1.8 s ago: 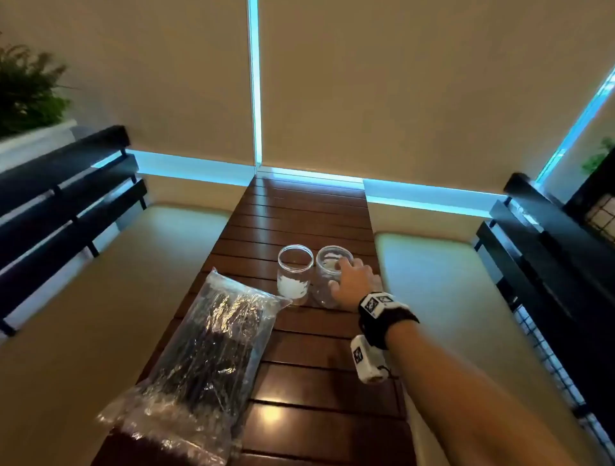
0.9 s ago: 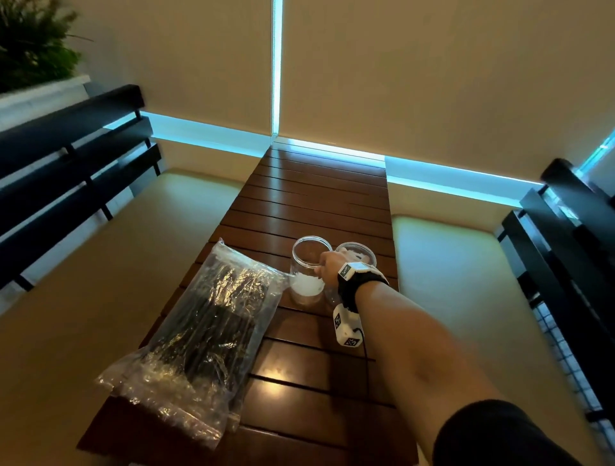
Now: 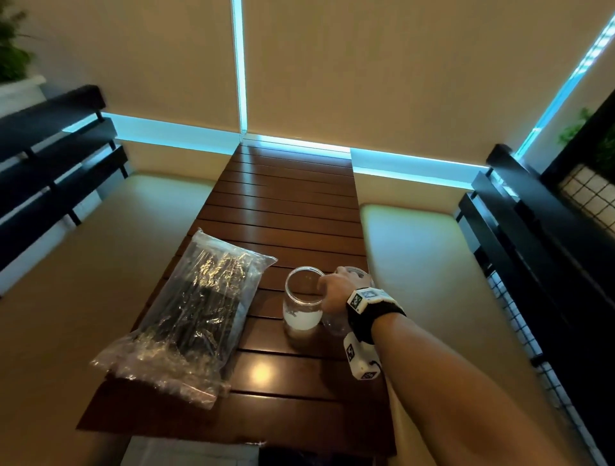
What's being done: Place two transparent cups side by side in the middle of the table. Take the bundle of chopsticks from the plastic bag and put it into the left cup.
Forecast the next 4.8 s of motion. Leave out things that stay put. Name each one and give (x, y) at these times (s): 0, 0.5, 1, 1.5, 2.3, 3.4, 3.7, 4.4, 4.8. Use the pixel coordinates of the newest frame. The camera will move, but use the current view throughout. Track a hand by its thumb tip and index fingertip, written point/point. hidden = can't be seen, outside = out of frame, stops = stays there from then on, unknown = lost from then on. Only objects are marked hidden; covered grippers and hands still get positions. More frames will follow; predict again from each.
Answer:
clear zip bag of chopsticks: (197, 309) (196, 306) (194, 293) (174, 254) (176, 259) (199, 247) (195, 253) (201, 269) (192, 273)

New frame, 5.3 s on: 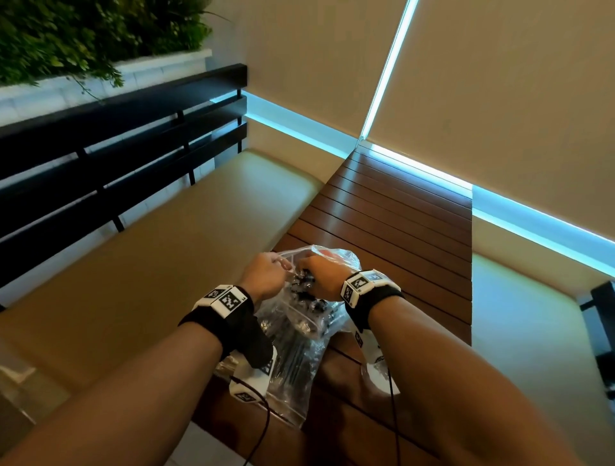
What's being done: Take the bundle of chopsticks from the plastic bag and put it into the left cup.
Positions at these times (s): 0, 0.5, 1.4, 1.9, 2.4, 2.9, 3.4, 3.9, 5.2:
clear zip bag of chopsticks: (313, 291) (329, 294) (365, 286) (357, 289) (356, 281) (352, 289) (448, 354) stops
bundle of wrapped black chopsticks: hidden (313, 284) (351, 246) (350, 243) (404, 206) (452, 184) (494, 222) (538, 274) (457, 355)
left hand: (279, 268)/(294, 274) (288, 258)/(298, 264) (322, 256)/(329, 249) (311, 247)/(316, 247) (312, 246)/(313, 244) (310, 275)/(293, 265) (363, 211)/(346, 203) (388, 250)/(408, 268) (410, 380)/(403, 362)
right hand: (297, 289)/(300, 280) (298, 275)/(288, 253) (322, 247)/(323, 230) (317, 249)/(327, 227) (369, 187)/(381, 172) (460, 142)/(483, 137) (503, 178)/(524, 175) (486, 215)/(510, 209) (402, 342)/(409, 332)

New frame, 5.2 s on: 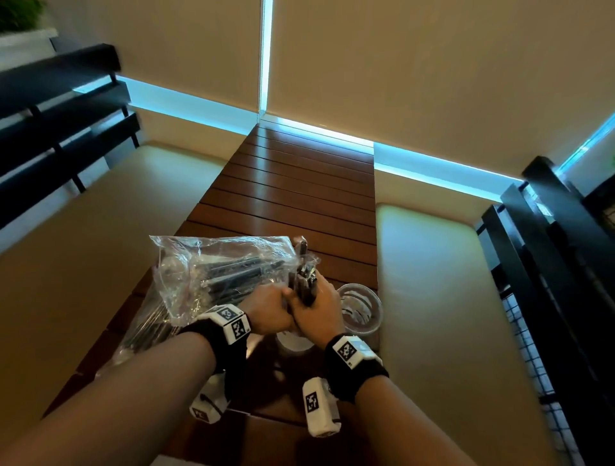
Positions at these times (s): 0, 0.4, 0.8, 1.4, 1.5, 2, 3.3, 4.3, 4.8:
clear zip bag of chopsticks: (226, 274) (226, 274) (226, 274) (187, 262) (186, 262) (176, 254) (200, 270) (224, 265) (224, 265)
bundle of wrapped black chopsticks: (305, 285) (291, 293) (270, 286) (291, 280) (291, 280) (291, 280) (291, 280) (291, 280) (302, 292)
bundle of wrapped black chopsticks: hidden hidden hidden hidden hidden hidden (200, 216) (354, 163) (343, 260)
left hand: (302, 325)/(294, 311) (286, 315)/(282, 296) (268, 306)/(262, 289) (169, 283)/(154, 287) (166, 280)/(162, 291) (160, 247)/(176, 250) (172, 246)/(173, 254) (298, 312)/(290, 234) (299, 303)/(307, 257)
right hand: (286, 292)/(293, 282) (280, 285)/(295, 267) (285, 273)/(277, 277) (179, 278)/(166, 276) (171, 283)/(153, 279) (208, 248)/(210, 236) (181, 208)/(192, 207) (360, 106)/(369, 120) (346, 219)/(353, 226)

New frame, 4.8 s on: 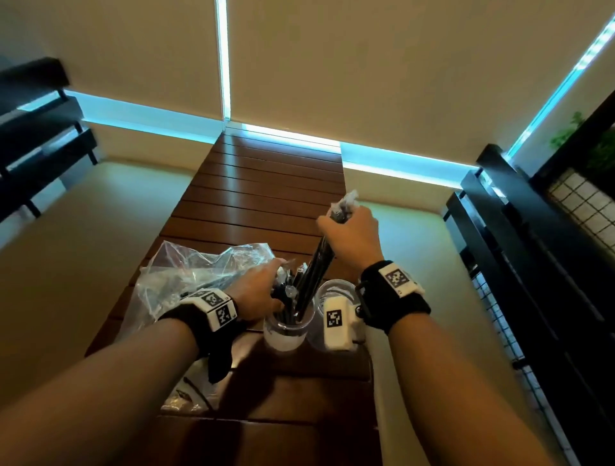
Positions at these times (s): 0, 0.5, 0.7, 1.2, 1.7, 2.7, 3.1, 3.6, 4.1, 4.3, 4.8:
clear zip bag of chopsticks: (207, 276) (207, 276) (207, 276) (207, 276) (206, 289) (206, 291) (201, 288) (203, 287) (203, 288) (215, 278) (215, 278)
bundle of wrapped black chopsticks: (322, 258) (292, 287) (283, 295) hidden hidden hidden hidden hidden hidden hidden hidden
bundle of wrapped black chopsticks: hidden hidden hidden hidden hidden (191, 316) (179, 287) (168, 257) (210, 157) (232, 159) (337, 168)
left hand: (284, 304)/(287, 259) (283, 312)/(280, 254) (283, 316)/(278, 271) (272, 295)/(268, 300) (156, 268)/(126, 246) (147, 300)/(146, 308) (142, 295)/(143, 300) (148, 291)/(151, 297) (150, 238)/(152, 260) (143, 174)/(201, 215) (276, 202)/(283, 210)
right hand: (321, 218)/(328, 225) (278, 278)/(290, 261) (273, 259)/(284, 236) (264, 266)/(263, 267) (191, 274)/(180, 275) (193, 332)/(189, 316) (173, 294)/(172, 279) (162, 261)/(163, 259) (204, 106)/(212, 101) (217, 106)/(224, 101) (316, 140)/(321, 138)

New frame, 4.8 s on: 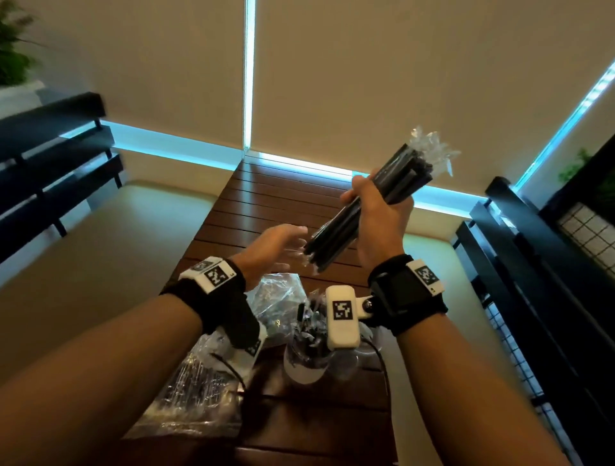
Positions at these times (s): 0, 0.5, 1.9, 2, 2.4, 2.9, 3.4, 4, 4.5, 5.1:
clear zip bag of chopsticks: (271, 306) (271, 306) (271, 306) (271, 306) (271, 306) (271, 306) (244, 310) (237, 279) (232, 282) (236, 284)
bundle of wrapped black chopsticks: (370, 207) (364, 285) hidden hidden hidden hidden hidden hidden hidden hidden
bundle of wrapped black chopsticks: hidden hidden hidden hidden hidden hidden hidden hidden (227, 303) (216, 266)
left hand: (309, 234)/(312, 241) (313, 345)/(326, 293) (354, 307)/(350, 301) (350, 308)/(345, 299) (349, 317)/(335, 290) (343, 318)/(327, 299) (217, 270)/(192, 258) (209, 253)/(209, 264) (207, 244)/(207, 256) (195, 258)/(205, 266)
right hand: (351, 181)/(357, 182) (352, 259)/(358, 257) (296, 331)/(316, 307) (290, 339)/(314, 309) (290, 344)/(305, 318) (289, 352)/(304, 334) (268, 286)/(280, 269) (227, 304)/(223, 285) (226, 308)/(223, 302) (211, 275)/(209, 262)

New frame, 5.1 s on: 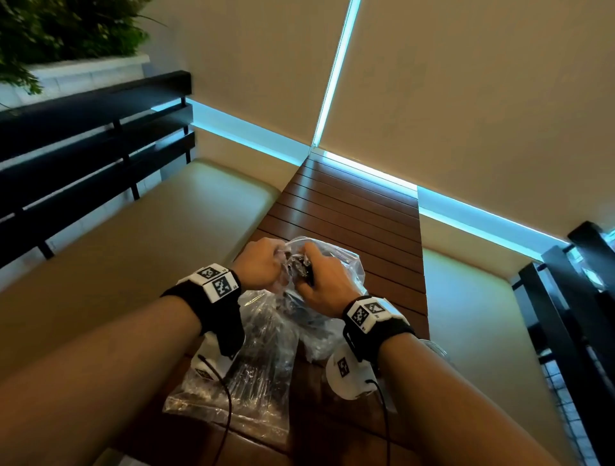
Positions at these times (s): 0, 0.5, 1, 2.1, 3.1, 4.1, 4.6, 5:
clear zip bag of chopsticks: (322, 293) (313, 295) (302, 299) (331, 298) stops
bundle of wrapped black chopsticks: (302, 269) (386, 209) (412, 240) (403, 246) (442, 336) (434, 340) (430, 339) (409, 344)
left hand: (279, 255)/(287, 265) (263, 282)/(269, 280) (274, 237)/(264, 261) (355, 237)/(368, 270) (378, 339)/(376, 327) (394, 327)/(386, 334) (393, 327)/(386, 332) (395, 326)/(391, 336)
right hand: (295, 277)/(296, 264) (384, 188)/(384, 188) (421, 214)/(419, 213) (407, 225)/(412, 231) (445, 305)/(438, 318) (469, 310)/(452, 320) (432, 316)/(417, 325) (400, 329)/(398, 342)

